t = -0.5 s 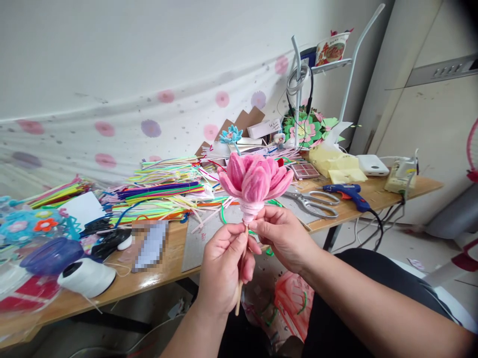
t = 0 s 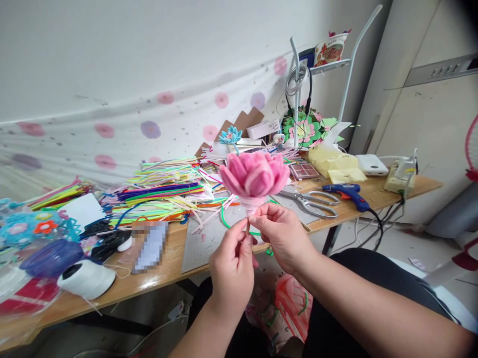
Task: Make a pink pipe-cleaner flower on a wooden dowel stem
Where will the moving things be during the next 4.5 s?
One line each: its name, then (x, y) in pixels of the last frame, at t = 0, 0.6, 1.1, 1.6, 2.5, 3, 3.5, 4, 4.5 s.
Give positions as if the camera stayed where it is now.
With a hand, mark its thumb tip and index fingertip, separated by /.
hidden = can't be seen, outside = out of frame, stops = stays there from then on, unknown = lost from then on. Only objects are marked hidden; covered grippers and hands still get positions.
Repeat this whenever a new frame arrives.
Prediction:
pink pipe-cleaner flower on wooden dowel: (253, 188) (250, 184) (258, 184) (256, 181) (265, 185) (266, 177) (276, 172) (269, 175) (264, 174)
left hand: (248, 237)/(249, 222) (248, 234)/(248, 225) (256, 239)/(248, 220) (253, 236)/(251, 219) (261, 244)/(264, 246) (253, 239)/(257, 250) (258, 246)/(266, 259) (260, 245)/(261, 255) (260, 247)/(266, 257)
right hand: (247, 217)/(256, 221) (250, 217)/(254, 216) (251, 216)/(261, 219) (255, 218)/(260, 217) (252, 219)/(264, 225) (262, 217)/(264, 222) (265, 213)/(266, 216) (262, 215)/(262, 220) (260, 219)/(260, 223)

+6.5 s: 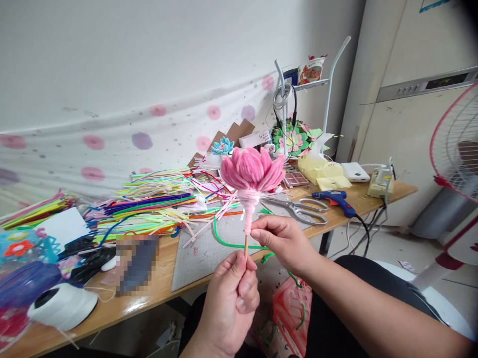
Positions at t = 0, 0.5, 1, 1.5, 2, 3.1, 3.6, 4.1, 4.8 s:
pink pipe-cleaner flower on wooden dowel: (251, 181) (246, 181) (264, 182) (272, 181) (267, 169) (268, 174) (286, 177) (278, 176) (278, 179)
left hand: (246, 254)/(250, 269) (245, 256)/(251, 269) (249, 255)/(250, 266) (250, 252)/(254, 263) (246, 248)/(259, 264) (252, 247)/(258, 262) (236, 247)/(234, 251) (261, 237)/(261, 258) (241, 253)/(248, 267)
right hand: (248, 233)/(248, 236) (247, 236)/(247, 236) (249, 230)/(257, 235) (250, 230)/(257, 236) (252, 234)/(248, 237) (255, 224)/(258, 230) (266, 214)/(272, 222) (261, 223)/(265, 229) (265, 230)/(273, 236)

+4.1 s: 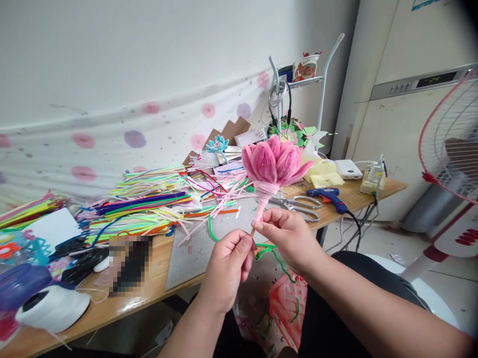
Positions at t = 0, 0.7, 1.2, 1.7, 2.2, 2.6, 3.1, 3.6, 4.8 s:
pink pipe-cleaner flower on wooden dowel: (270, 174) (270, 177) (270, 174) (262, 175) (258, 172) (261, 173) (259, 172) (266, 171) (260, 162)
left hand: (253, 235)/(253, 255) (234, 251)/(241, 264) (254, 272)/(251, 284) (257, 238)/(258, 253) (254, 239)/(256, 251) (255, 243)/(259, 255) (252, 250)/(259, 267) (251, 243)/(253, 262) (252, 248)/(263, 267)
right hand: (252, 221)/(257, 227) (256, 228)/(265, 234) (259, 224)/(268, 230) (250, 225)/(257, 233) (253, 226)/(263, 235) (254, 227)/(258, 231) (255, 231)/(254, 233) stops

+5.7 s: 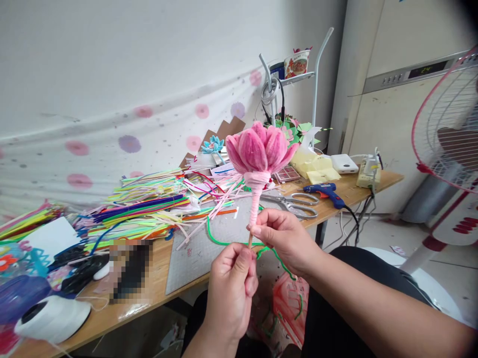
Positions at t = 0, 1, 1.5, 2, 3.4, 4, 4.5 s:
pink pipe-cleaner flower on wooden dowel: (259, 163) (259, 165) (240, 168) (250, 166) (225, 166) (189, 200) (171, 221)
left hand: (250, 246)/(251, 262) (254, 251)/(257, 264) (256, 251)/(260, 261) (258, 259)/(262, 270) (249, 272)/(262, 289) (231, 239)/(233, 229) (233, 241)/(232, 244)
right hand: (251, 230)/(258, 233) (249, 225)/(256, 232) (244, 229)/(253, 235) (246, 230)/(254, 236) (241, 243)/(249, 250) (238, 242)/(247, 252) (237, 244)/(244, 256)

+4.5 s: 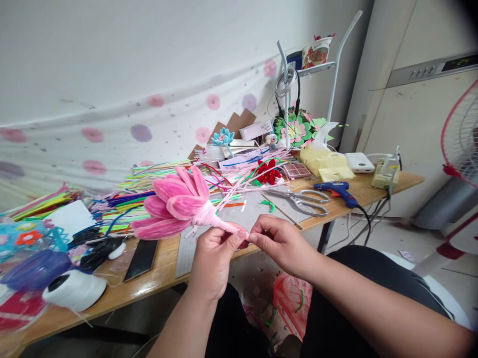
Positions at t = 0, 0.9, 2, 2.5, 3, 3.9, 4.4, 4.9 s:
pink pipe-cleaner flower on wooden dowel: (185, 207) (161, 252) (157, 248) (136, 262) (128, 263) (133, 264) (131, 265) (151, 245)
blue hot glue gun: (339, 190) (339, 190) (339, 190) (337, 186) (326, 200) (292, 245) (289, 238) (349, 185)
left hand: (245, 231)/(244, 234) (241, 236)/(243, 232) (230, 231)/(230, 229) (216, 231)/(217, 230) (215, 234)/(216, 231) (221, 234)/(223, 231) (218, 237)/(221, 233) unknown
right hand: (248, 234)/(255, 246) (252, 233)/(250, 236) (284, 200)/(284, 199) (340, 180)/(345, 184) unknown

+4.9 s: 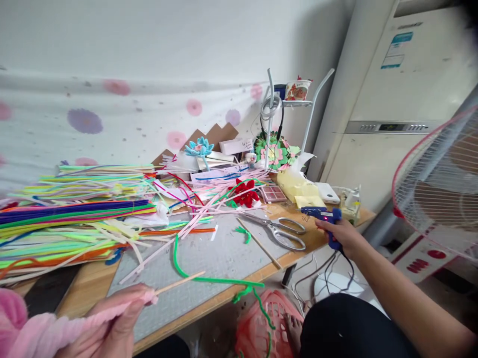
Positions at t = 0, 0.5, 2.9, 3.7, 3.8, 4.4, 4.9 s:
pink pipe-cleaner flower on wooden dowel: (8, 352) (63, 299) (79, 255) (79, 269) (92, 278) (108, 266) (116, 279)
blue hot glue gun: (326, 218) (279, 206) (115, 244) (137, 260) (141, 262) (141, 273) (150, 283)
long translucent glue stick: hidden hidden hidden (274, 207) (274, 210) (269, 217) (288, 264)
right hand: (312, 218)/(320, 223) (284, 220)/(282, 212) unknown

